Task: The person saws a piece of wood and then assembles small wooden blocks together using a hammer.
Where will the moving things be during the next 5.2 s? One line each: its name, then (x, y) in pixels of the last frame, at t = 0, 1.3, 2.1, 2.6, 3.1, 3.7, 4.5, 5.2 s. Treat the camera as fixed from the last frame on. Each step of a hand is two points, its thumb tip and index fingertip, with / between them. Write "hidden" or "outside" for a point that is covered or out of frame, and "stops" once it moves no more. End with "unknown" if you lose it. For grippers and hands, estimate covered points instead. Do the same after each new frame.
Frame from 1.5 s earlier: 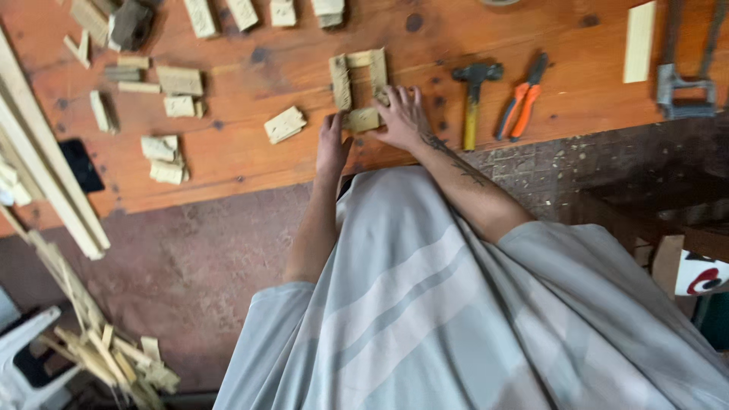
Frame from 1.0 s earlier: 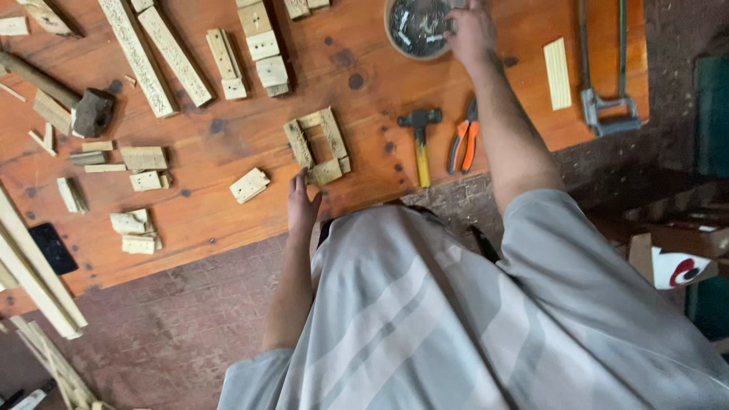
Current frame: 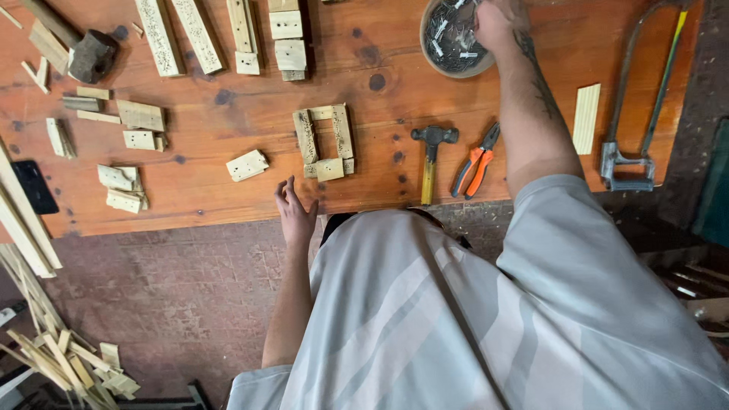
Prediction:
yellow-handled hammer: (431, 157) (431, 157) (431, 157) (431, 157) (431, 157) (437, 150) (357, 174) (440, 154)
left hand: (315, 202)/(293, 178) (332, 181)/(328, 161) (328, 181)/(328, 170) (330, 179)/(330, 168) (330, 179)/(330, 168) (312, 173)/(305, 158) (324, 168)/(313, 169) (337, 174)/(335, 168)
right hand: (483, 28)/(483, 28) (338, 170)/(336, 166) (331, 173)/(330, 172) (330, 171)/(331, 169) (333, 167)/(334, 167) (425, 167)/(442, 164) (361, 194)/(375, 194) (426, 173)/(442, 182)

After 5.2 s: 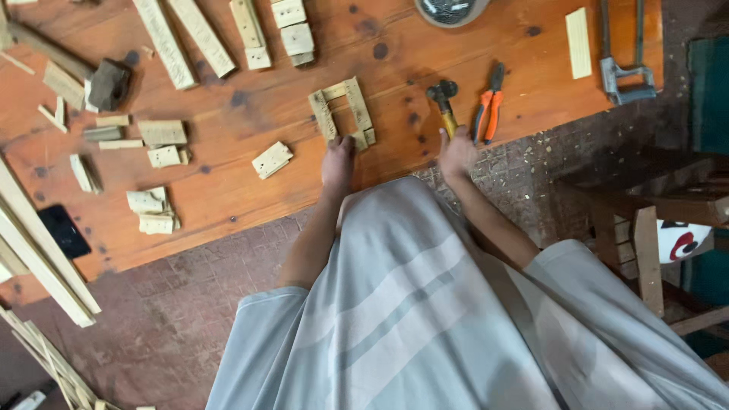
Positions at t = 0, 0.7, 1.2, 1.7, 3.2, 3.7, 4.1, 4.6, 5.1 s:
longer drilled wooden slat: (271, 159) (273, 161) (309, 141) (345, 126) (336, 128) (336, 128) (336, 128) (341, 125) (347, 124)
left hand: (354, 151)/(352, 145) (281, 177)/(261, 156) (311, 157)/(297, 137) (330, 132)/(325, 115) (322, 138)/(321, 132) (334, 141)/(316, 122) (337, 140)/(319, 122) (346, 126)/(345, 108) (350, 122)/(347, 109)
right hand: (439, 130)/(456, 135) (431, 126)/(451, 119) (368, 131)/(370, 115) (359, 115)/(358, 109) (477, 3)/outside unknown

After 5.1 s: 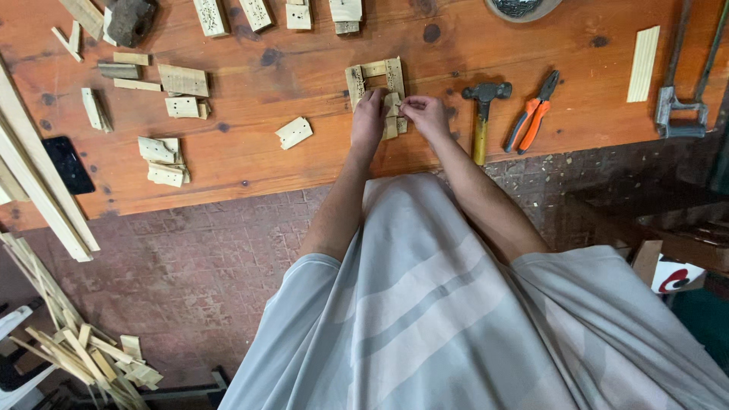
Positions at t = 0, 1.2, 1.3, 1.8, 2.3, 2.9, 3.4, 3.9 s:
yellow-handled hammer: (482, 114) (482, 114) (482, 114) (482, 114) (486, 104) (429, 127) (428, 122) (472, 102)
left hand: (388, 108)/(388, 93) (388, 109)/(389, 96) (388, 109)/(389, 95) (385, 107)/(385, 95) (376, 109)/(348, 100) (375, 107)/(346, 102) (374, 108)/(347, 103) (362, 109)/(347, 106)
right hand: (401, 108)/(401, 102) (400, 107)/(400, 103) (401, 106)/(401, 102) (434, 107)/(450, 101) (472, 126)/(479, 132) (436, 134)/(441, 140) (437, 132)/(439, 137) (462, 120)/(477, 130)

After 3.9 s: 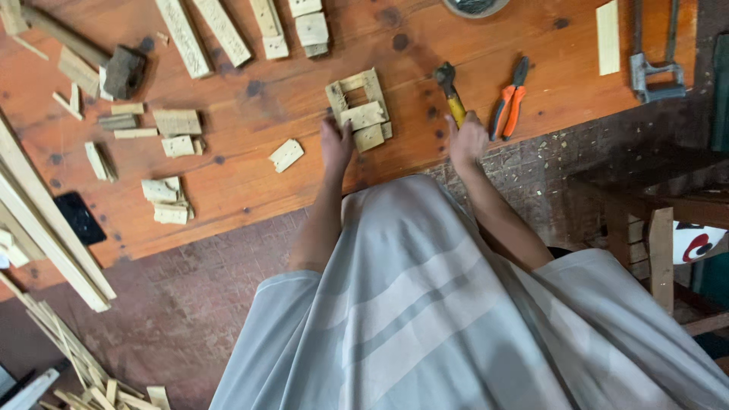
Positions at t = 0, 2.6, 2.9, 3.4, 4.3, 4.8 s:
small metal nail: hidden hidden (381, 97) (348, 113) stops
left hand: (349, 121)/(335, 121) (342, 140)/(339, 141) (341, 132)/(339, 136) (347, 125)/(338, 119) (348, 126)/(335, 107) (350, 130)/(342, 103)
right hand: (446, 115)/(463, 123) outside (382, 96)/(381, 87) (351, 113)/(346, 112) (350, 119)/(348, 121) (350, 118)/(350, 116)

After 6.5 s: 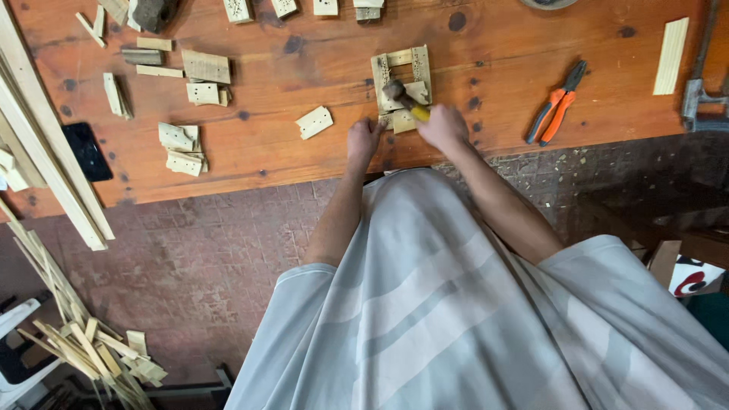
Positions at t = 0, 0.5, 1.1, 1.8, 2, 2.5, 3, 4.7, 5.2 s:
yellow-handled hammer: (411, 105) (419, 105) (513, 97) (507, 102) stops
shorter drilled wooden slat: (314, 122) (314, 122) (308, 122) (344, 101) (386, 77) (400, 72) (399, 73) (394, 64) (394, 64)
left hand: (386, 125)/(372, 132) (388, 124)/(367, 110) (355, 125)/(333, 99) (341, 120)/(326, 99) (373, 99)/(364, 72) (384, 88)/(381, 63) (378, 87)/(377, 64) (400, 102)/(394, 79) (404, 84)/(400, 69)
right hand: (417, 126)/(430, 126) (422, 121)/(435, 123) (501, 116)/(516, 120) (461, 117)/(482, 106) (428, 90)/(437, 74) (416, 75)/(414, 55) (414, 78)/(412, 57) outside (479, 22)/(473, 21)

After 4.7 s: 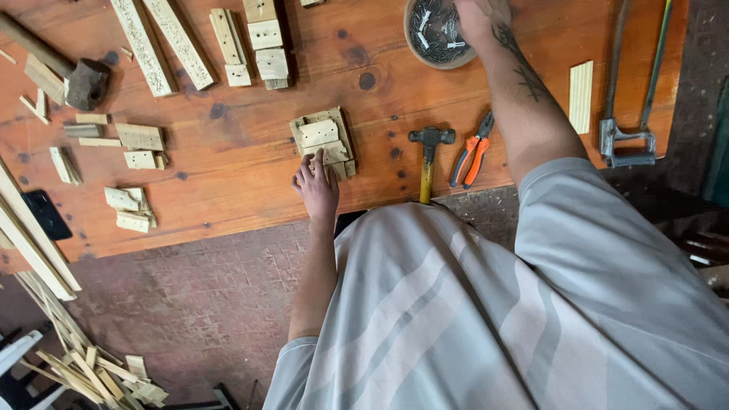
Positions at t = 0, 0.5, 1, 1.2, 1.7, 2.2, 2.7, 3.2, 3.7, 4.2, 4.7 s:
small metal nail: hidden (372, 108) (343, 135) (341, 136) (344, 132) hidden hidden hidden hidden hidden hidden
small metal nail: hidden hidden hidden hidden hidden hidden hidden hidden (355, 134) (334, 138) hidden
left hand: (331, 169)/(321, 150) (330, 155)/(325, 142) (329, 143)/(327, 140) (330, 141)/(327, 140) (328, 142)/(327, 139) (321, 145)/(324, 137) (319, 147)/(322, 136) (317, 148)/(321, 130) (328, 141)/(319, 124) (330, 139)/(327, 132) (331, 139)/(328, 131)
right hand: (468, 21)/(465, 10) (382, 107)/(376, 106) (347, 138)/(347, 125) (346, 137)/(345, 125) (348, 132)/(349, 119) (465, 34)/(466, 23) (465, 2)/(467, 4) (454, 13)/(462, 13) (364, 131)/(357, 122) (339, 136)/(338, 125) (335, 135)/(330, 124)

